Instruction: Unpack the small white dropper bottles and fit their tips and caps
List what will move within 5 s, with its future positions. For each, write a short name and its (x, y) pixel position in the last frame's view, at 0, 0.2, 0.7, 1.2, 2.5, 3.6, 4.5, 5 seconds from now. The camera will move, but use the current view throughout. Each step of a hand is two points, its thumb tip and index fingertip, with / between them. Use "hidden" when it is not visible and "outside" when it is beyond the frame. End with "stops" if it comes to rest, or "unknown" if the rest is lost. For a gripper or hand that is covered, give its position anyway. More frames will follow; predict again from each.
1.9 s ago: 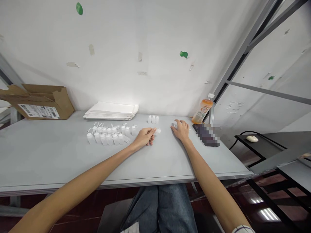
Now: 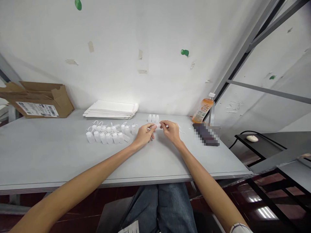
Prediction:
small white dropper bottle: (155, 127) (156, 126) (152, 124) (157, 127) (159, 125) (161, 119) stops
thin white cap tether: (159, 126) (160, 125) (179, 118) (184, 127) hidden hidden hidden hidden
left hand: (157, 126)/(158, 127) (158, 125)/(158, 127) (155, 123)/(155, 125) (158, 128)/(158, 126) (157, 128)/(157, 123) (129, 106)/(134, 108) (125, 104)/(129, 106) (129, 106)/(132, 109)
right hand: (162, 123)/(159, 126) (164, 122)/(160, 124) (181, 116)/(178, 117) (186, 124)/(184, 124) (159, 123)/(159, 123) (162, 123)/(163, 115) (142, 121)/(140, 116) (137, 123)/(135, 125)

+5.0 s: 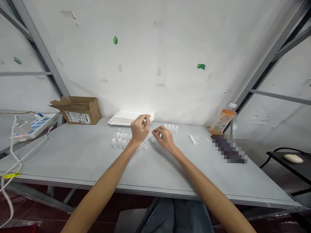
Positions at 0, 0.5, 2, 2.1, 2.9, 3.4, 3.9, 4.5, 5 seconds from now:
small white dropper bottle: (153, 137) (169, 136) (166, 137) (166, 137) stops
left hand: (149, 117)/(151, 119) (169, 139)/(170, 136) (167, 137)/(168, 138) (168, 138)/(168, 138) (168, 138)/(168, 135) (168, 138)/(168, 136) (168, 138)/(169, 137) (170, 138)/(168, 141) (171, 139)/(169, 136)
right hand: (154, 132)/(152, 134) (169, 132)/(169, 134) (173, 135)/(172, 139) (174, 135)/(172, 138) (171, 133)/(169, 136) (169, 132)/(170, 139) (169, 132)/(171, 140) (170, 134)/(171, 140) (172, 131)/(173, 138)

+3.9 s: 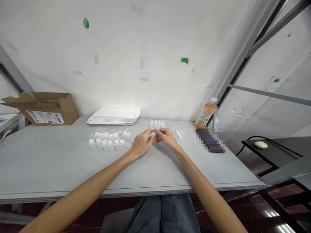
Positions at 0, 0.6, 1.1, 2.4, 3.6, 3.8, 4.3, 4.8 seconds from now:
white needle-tip cap: hidden hidden (158, 132) (159, 131) (166, 132) (165, 132) (169, 135) (173, 133)
left hand: (153, 135)/(154, 133) (155, 134)/(154, 138) (156, 135)/(154, 133) (155, 133)/(154, 138) (157, 131)/(152, 141) stops
right hand: (154, 128)/(157, 136) (154, 130)/(156, 136) (156, 127)/(159, 134) (157, 126)/(160, 133) (168, 131)/(167, 133) (167, 131)/(167, 132) (172, 136)/(170, 135) (175, 134)/(174, 132)

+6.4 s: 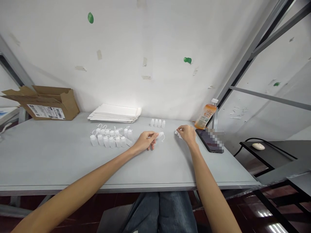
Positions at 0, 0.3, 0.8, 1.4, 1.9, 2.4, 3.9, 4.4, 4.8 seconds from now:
small white dropper bottle: (159, 135) (159, 135) (156, 131) (155, 131) (154, 132) (153, 133) (158, 133) stops
thin white cap tether: (163, 137) (163, 137) (160, 134) (158, 133) (158, 131) (160, 131) (185, 133) (186, 134) hidden
left hand: (160, 134)/(158, 140) (160, 134)/(157, 140) (156, 132)/(156, 132) (155, 132)/(155, 131) (156, 132)/(155, 136) (156, 132)/(154, 140) (157, 135)/(159, 133) stops
right hand: (179, 130)/(177, 130) (179, 129)/(177, 130) (165, 126)/(165, 130) (158, 130)/(157, 133) (161, 130)/(159, 134) (163, 129)/(161, 132) (187, 132)/(187, 132) (189, 133)/(188, 132) (184, 125)/(182, 127)

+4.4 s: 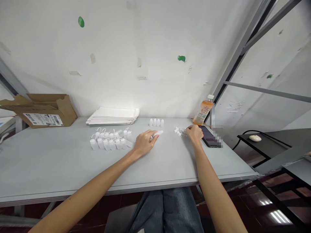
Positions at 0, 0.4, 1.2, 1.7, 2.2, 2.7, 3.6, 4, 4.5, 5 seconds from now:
small white dropper bottle: (158, 133) (158, 133) (157, 131) (168, 124) stops
small white dropper bottle: (129, 135) (129, 135) (129, 135) (129, 135) (129, 135) hidden hidden (157, 132) (152, 134) (152, 133)
left hand: (157, 135)/(159, 134) (157, 135)/(158, 134) (155, 135)/(156, 132) (154, 135)/(156, 133) (155, 136)/(157, 134) (144, 122)/(148, 122) (136, 118)/(139, 118) (154, 135)/(155, 132) stops
right hand: (188, 130)/(187, 129) (182, 123)/(181, 125) (157, 129)/(159, 129) (169, 125)/(169, 122) (167, 125)/(167, 120) (159, 122)/(160, 116) (138, 128)/(135, 129) (158, 127)/(159, 125) (155, 130)/(154, 131) (156, 131)/(152, 130)

